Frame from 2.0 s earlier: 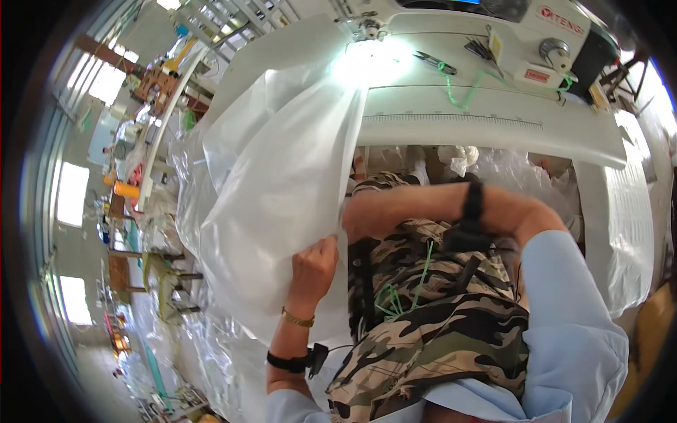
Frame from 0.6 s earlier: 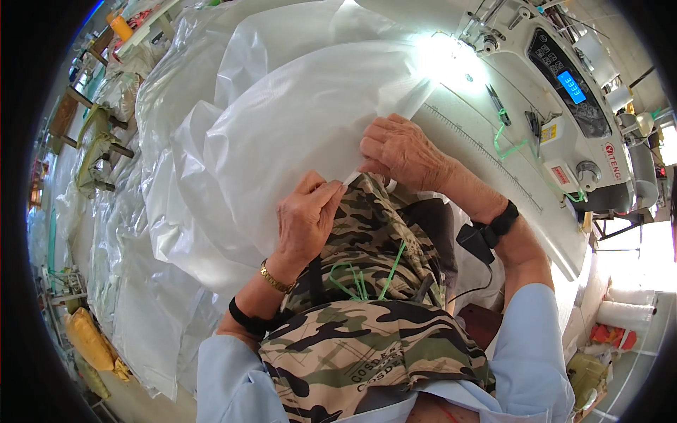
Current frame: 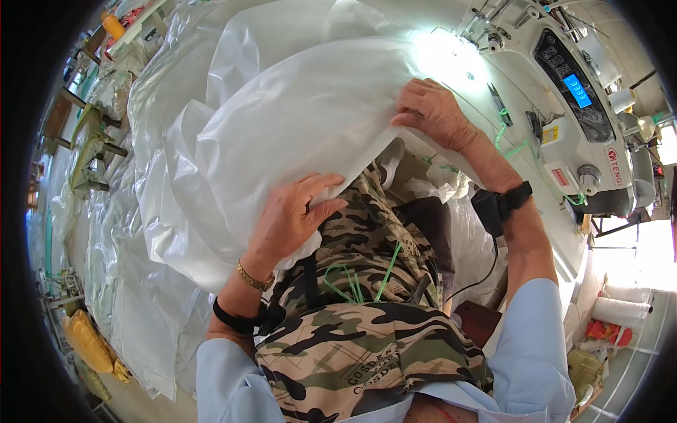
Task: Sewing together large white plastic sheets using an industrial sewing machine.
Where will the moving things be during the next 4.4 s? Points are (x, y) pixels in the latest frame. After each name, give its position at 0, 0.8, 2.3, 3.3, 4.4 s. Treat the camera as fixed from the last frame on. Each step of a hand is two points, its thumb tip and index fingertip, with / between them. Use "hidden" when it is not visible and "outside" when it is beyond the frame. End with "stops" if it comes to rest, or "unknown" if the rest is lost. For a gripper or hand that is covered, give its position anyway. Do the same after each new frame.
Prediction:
large white plastic sheet: (288, 132) (323, 114) (330, 102) (332, 137) (335, 145)
left hand: (334, 199)/(340, 180) (358, 205)/(363, 204) (364, 164)/(360, 128) (301, 188)/(290, 181) (119, 189)/(127, 163)
right hand: (395, 124)/(408, 110) (421, 81)/(442, 74) (437, 93)/(446, 69) (392, 252)/(381, 247) (284, 339)/(255, 315)

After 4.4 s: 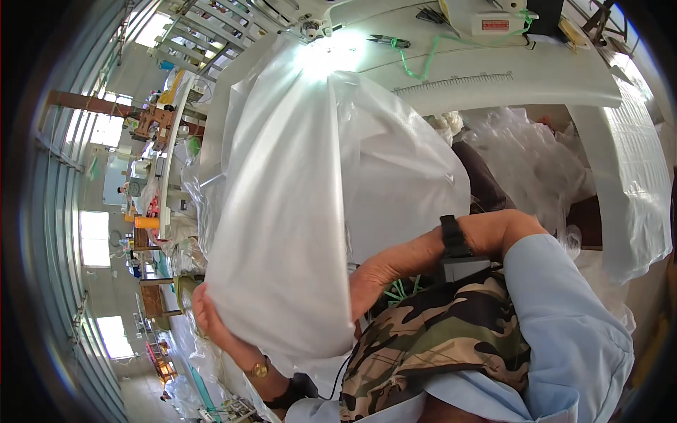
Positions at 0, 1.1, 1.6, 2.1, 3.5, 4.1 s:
large white plastic sheet: (307, 190) (319, 191) (319, 190) (316, 192) (316, 196) (295, 214)
left hand: (209, 299)/(208, 285) (349, 277)/(333, 265) (278, 246)/(284, 242) (317, 248)/(315, 253) (319, 244)/(314, 249) (364, 250)/(362, 250)
right hand: (343, 338)/(329, 332) (344, 358)/(354, 333) (358, 179)/(364, 182) (358, 256)/(365, 254) (444, 195)/(451, 194) (379, 290)/(383, 280)

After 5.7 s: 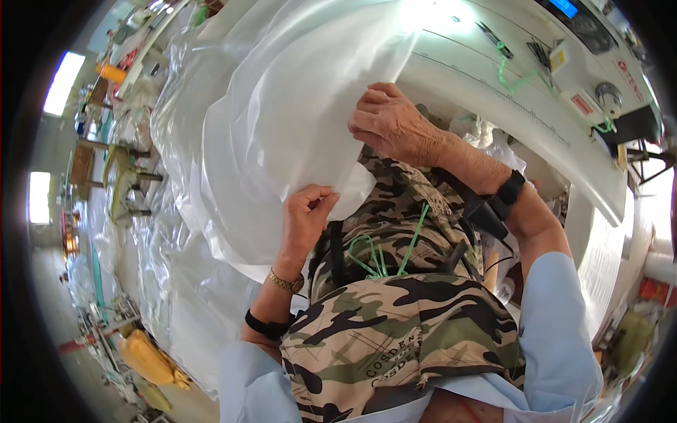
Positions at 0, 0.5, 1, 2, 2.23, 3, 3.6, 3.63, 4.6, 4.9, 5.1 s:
large white plastic sheet: (291, 122) (284, 137) (281, 137) (288, 123) (297, 110) (324, 69) (330, 45) (328, 46) (312, 62) (306, 67) (307, 67)
left hand: (333, 196)/(334, 194) (344, 192)/(338, 174) (331, 185)/(331, 167) (329, 178)/(333, 168) (324, 179)/(330, 170) (356, 188)/(364, 184) (385, 100)/(378, 102) (386, 94)/(381, 96) (387, 145)/(366, 115) (338, 163)/(321, 153) (334, 147)/(322, 146)
right hand: (358, 136)/(361, 129) (356, 165)/(356, 151) (352, 159)/(359, 148) (385, 94)/(400, 75) (398, 71)/(404, 48) (406, 43)/(425, 33) (403, 45)/(423, 32) (402, 47)/(421, 31) (431, 23)/(430, 26) (444, 63)/(440, 31) (447, 63)/(440, 29)

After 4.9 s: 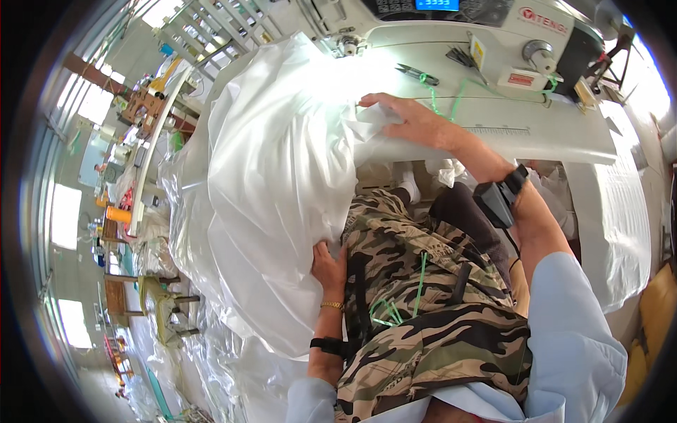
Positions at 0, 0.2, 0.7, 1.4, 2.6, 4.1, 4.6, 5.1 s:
large white plastic sheet: (280, 180) (282, 178) (294, 190) (294, 217) (287, 211) (305, 220) (302, 211) (305, 210)
left hand: (346, 244)/(328, 241) (337, 231)/(327, 234) (258, 326)/(252, 309) (194, 314)/(200, 293) (235, 320)/(235, 314) (299, 291)/(286, 275) (259, 243)/(268, 236) (271, 232)/(270, 248)
right hand: (382, 129)/(367, 100) (387, 125)/(366, 97) (376, 112)/(378, 116) (436, 201)/(440, 191) (284, 294)/(266, 296) (342, 315)/(343, 307) (359, 147)/(369, 130) (333, 232)/(332, 229)

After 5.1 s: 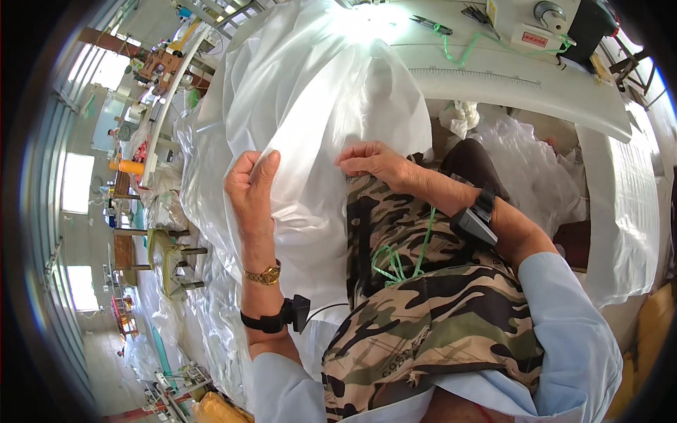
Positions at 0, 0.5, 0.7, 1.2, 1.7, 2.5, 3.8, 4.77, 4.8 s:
large white plastic sheet: (312, 137) (318, 143) (322, 143) (321, 142) (319, 140) (328, 127) (279, 154) (290, 120) (290, 120)
left hand: (275, 151)/(273, 169) (263, 151)/(263, 165) (261, 148)/(265, 164) (272, 152)/(276, 161) (340, 185)/(341, 190) (340, 166)/(346, 178) (350, 140)/(358, 132) (362, 163)/(357, 167) (362, 164)/(357, 168)
right hand: (339, 164)/(338, 163) (350, 185)/(348, 194) (367, 189)/(367, 196) (371, 194)/(361, 183) (346, 222)/(360, 213) (372, 213)/(373, 195) (369, 153)/(351, 138) (343, 194)/(333, 179) (351, 197)/(342, 186)

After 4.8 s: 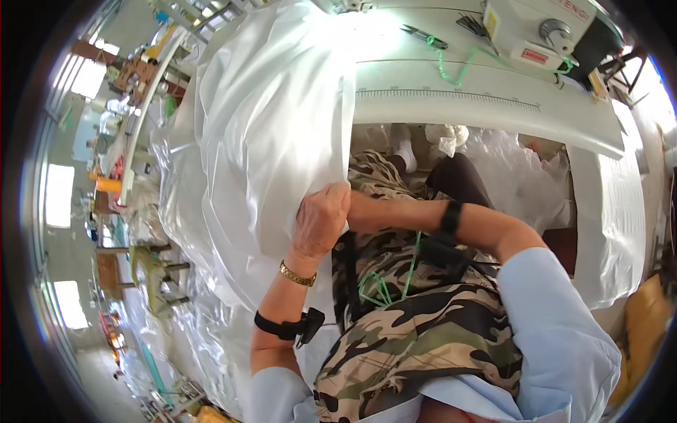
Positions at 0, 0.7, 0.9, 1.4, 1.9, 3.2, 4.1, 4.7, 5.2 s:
large white plastic sheet: (270, 143) (282, 179) (282, 184) (279, 194) (272, 196) (273, 149) (281, 114) (272, 110) (273, 113)
left hand: (350, 194)/(345, 198) (358, 191)/(356, 196) (355, 193)/(355, 196) (371, 200)/(345, 186) (345, 204)/(338, 182) (342, 199)/(345, 186) (350, 146)/(346, 152) (357, 76)/(352, 84) (357, 85)/(356, 84)
right hand: (337, 221)/(328, 211) (373, 181)/(375, 172) (368, 184)/(361, 176) (363, 195)/(363, 185) (354, 167)/(353, 160) (353, 90)/(350, 69) (351, 86)/(360, 53) (371, 63)/(365, 54) (369, 57)/(367, 53)

